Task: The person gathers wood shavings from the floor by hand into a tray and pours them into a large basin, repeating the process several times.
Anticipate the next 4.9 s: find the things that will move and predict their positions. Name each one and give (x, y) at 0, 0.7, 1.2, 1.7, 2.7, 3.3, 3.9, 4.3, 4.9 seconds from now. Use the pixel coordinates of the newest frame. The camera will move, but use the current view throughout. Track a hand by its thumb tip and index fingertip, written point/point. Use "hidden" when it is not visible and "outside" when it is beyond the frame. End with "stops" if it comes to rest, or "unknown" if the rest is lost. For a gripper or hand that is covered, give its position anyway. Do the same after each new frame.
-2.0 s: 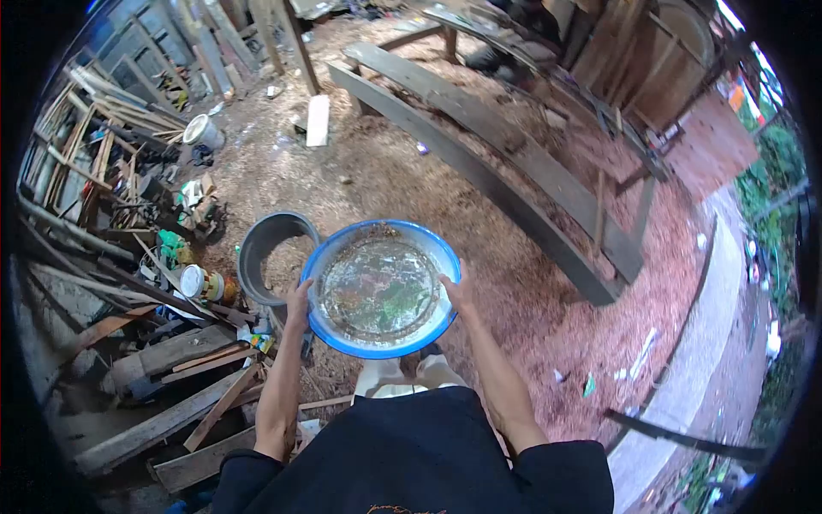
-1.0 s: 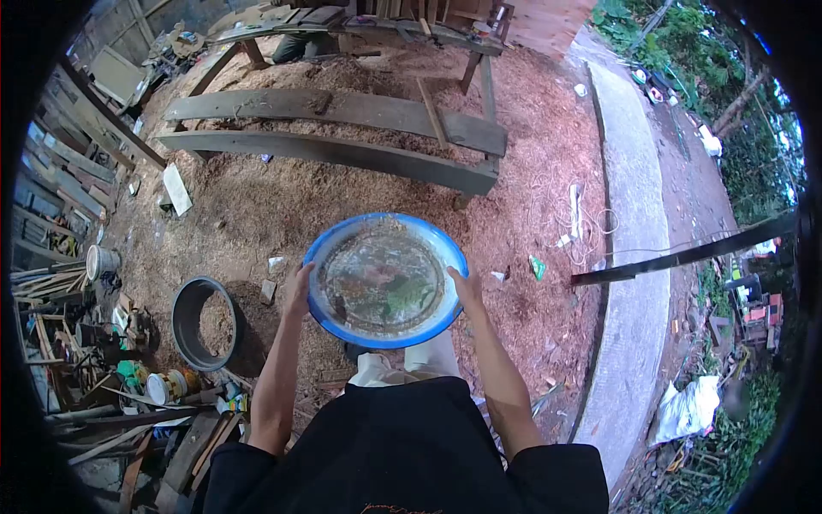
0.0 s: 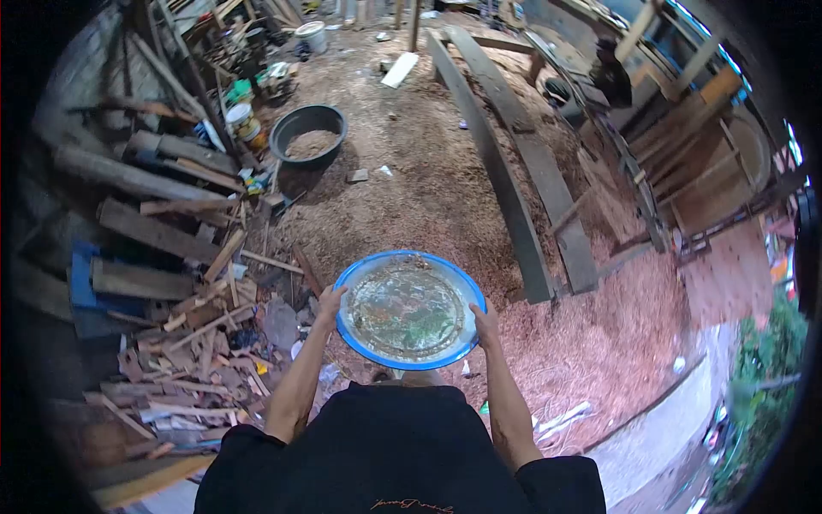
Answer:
round tray with blue rim: (408, 310) (400, 394) (475, 417) (502, 427) (486, 406) (495, 393) (506, 367) (508, 352) (521, 346)
heap of reddish-brown wood shavings: hidden hidden hidden hidden hidden hidden (519, 345) (527, 332) (533, 324)
left hand: (343, 287)/(345, 287) (345, 376)/(344, 371) (436, 396)/(430, 384) (473, 409)/(464, 402) (464, 395)/(456, 387) (478, 382)/(471, 374) (487, 348)/(479, 344) (492, 333)/(487, 328) (504, 333)/(496, 326)
right hand: (471, 305)/(474, 297) (453, 392)/(461, 380) (519, 424)/(527, 415) (533, 434)/(539, 429) (511, 419)/(514, 419) (517, 405)/(519, 406) (531, 374)/(534, 374) (530, 362)/(535, 364) (547, 347)/(554, 346)

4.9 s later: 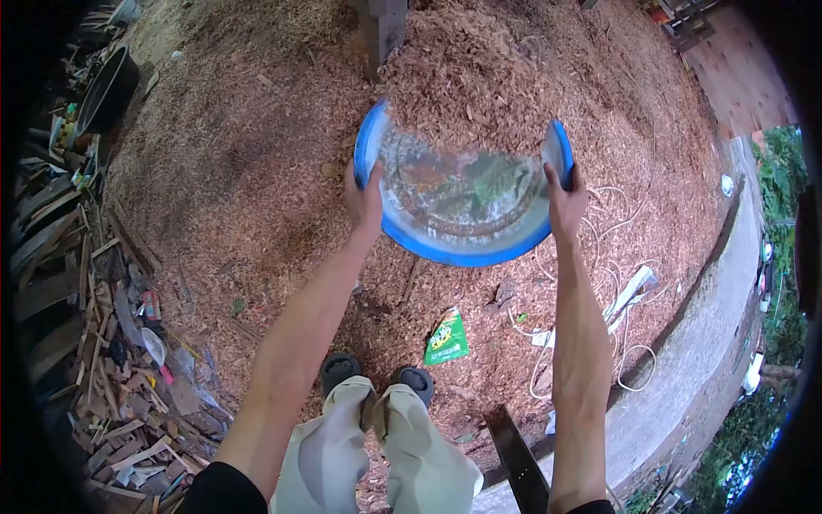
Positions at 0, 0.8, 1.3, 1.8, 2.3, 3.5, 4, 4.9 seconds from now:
heap of reddish-brown wood shavings: (467, 103) hidden hidden hidden hidden hidden hidden (73, 74)

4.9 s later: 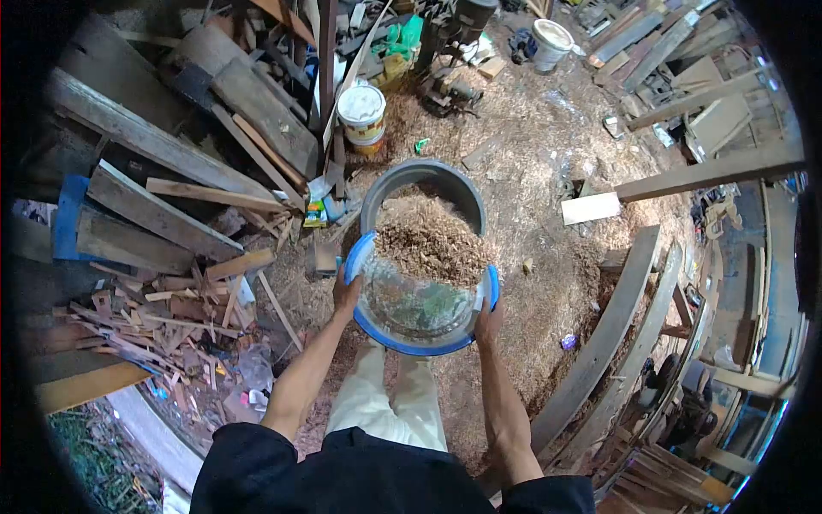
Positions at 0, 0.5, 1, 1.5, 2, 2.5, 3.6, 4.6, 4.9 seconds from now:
round tray with blue rim: (420, 294) (423, 263) (426, 269) (434, 286) (491, 298) (491, 397) (454, 478) (601, 340) (634, 272)
heap of reddish-brown wood shavings: (432, 249) (427, 238) (416, 226) stops
left hand: (361, 274)/(342, 262) (370, 245)/(349, 244) (374, 247)/(363, 253) (379, 258)/(368, 264) (430, 252)/(418, 228) (448, 356)/(444, 322) (420, 457)/(421, 436) (567, 310)/(551, 288) (604, 239)/(595, 221)
right hand: (485, 295)/(497, 290) (491, 256)/(493, 258) (495, 255)/(493, 263) (515, 283)/(507, 285) (552, 335)/(565, 335) (530, 430)/(540, 423) (478, 498)/(498, 494) (626, 368)/(632, 362) (657, 302)/(663, 300)

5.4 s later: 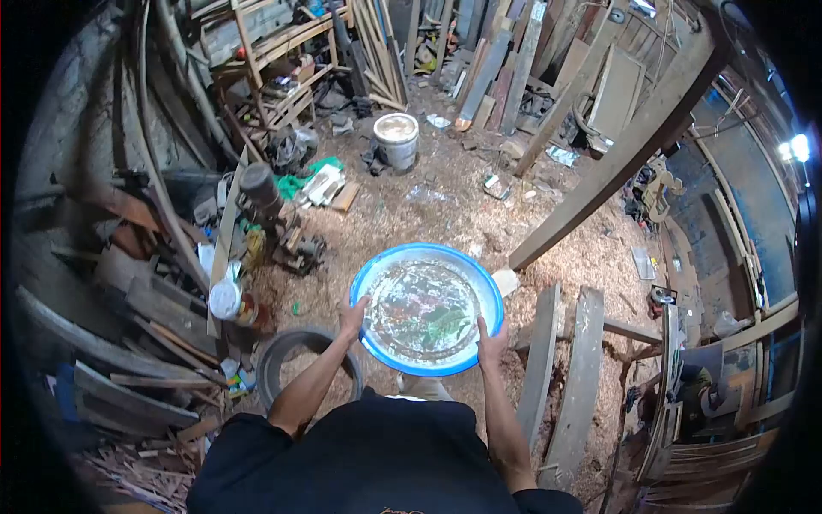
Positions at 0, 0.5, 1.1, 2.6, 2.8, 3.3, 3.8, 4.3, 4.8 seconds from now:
round tray with blue rim: (425, 310) (438, 192) (467, 121) (535, 88) (540, 98) (561, 147) (560, 186) (566, 198) (574, 205)
heap of pale wood shavings: hidden hidden hidden hidden hidden (553, 262) (553, 262) (553, 262) (576, 252)
left hand: (367, 298)/(361, 286) (389, 178)/(384, 175) (439, 98)/(437, 97) (531, 76)/(532, 79) (536, 85)/(538, 88) (556, 130)/(555, 131) (562, 173)/(560, 173) (571, 185)/(569, 186) (581, 191)/(582, 191)
right hand: (477, 320)/(497, 313) (484, 201)/(500, 202) (496, 139)/(513, 153) (542, 97)/(546, 106) (546, 108)/(550, 117) (565, 158)/(567, 171) (560, 197)/(560, 206) (564, 211)/(563, 220) (577, 222)/(576, 231)

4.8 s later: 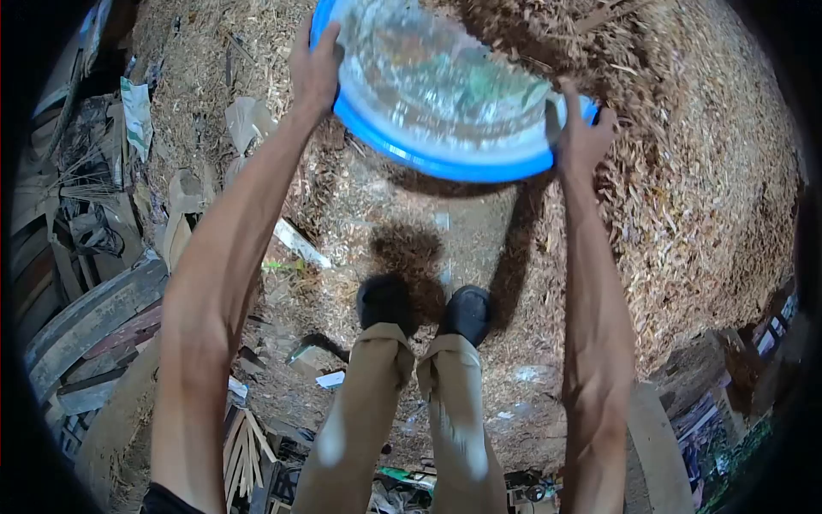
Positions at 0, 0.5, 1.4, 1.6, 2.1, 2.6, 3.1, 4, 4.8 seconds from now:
round tray with blue rim: (450, 80) (463, 70) hidden hidden hidden hidden hidden hidden outside
heap of pale wood shavings: (539, 26) (523, 38) (594, 127) (742, 309) hidden hidden outside outside outside
right hand: (563, 86)/(595, 102) (585, 101)/(625, 119) unknown

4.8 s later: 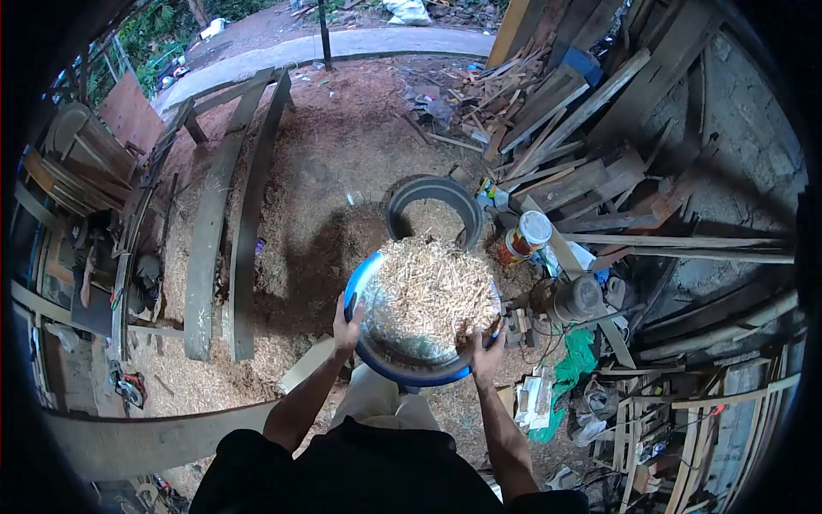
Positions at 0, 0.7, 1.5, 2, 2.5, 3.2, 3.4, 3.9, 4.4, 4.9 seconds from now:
round tray with blue rim: (423, 316) (418, 213) (440, 201) (438, 197) (437, 199) (438, 214) (440, 197) (428, 145) (426, 198) (447, 304)
heap of pale wood shavings: (438, 289) (430, 195) (446, 186) (444, 186) (441, 181) (437, 171) (437, 171) hidden hidden hidden
left hand: (360, 305)/(347, 292) (372, 201)/(359, 206) (403, 191)/(388, 201) (404, 181)/(396, 193) (410, 177)/(404, 188) (405, 200)/(397, 214) (404, 189)/(396, 204) (387, 148)/(373, 159) (412, 237)/(398, 258) (469, 357)/(462, 373)
right hand: (476, 331)/(506, 319) (460, 222)/(480, 219) (474, 203)/(482, 204) (469, 202)/(482, 205) (467, 204)/(472, 211) (470, 211)/(480, 217) (471, 188)/(479, 194) (464, 144)/(480, 137) (445, 169)/(443, 148) (436, 255)/(412, 230)

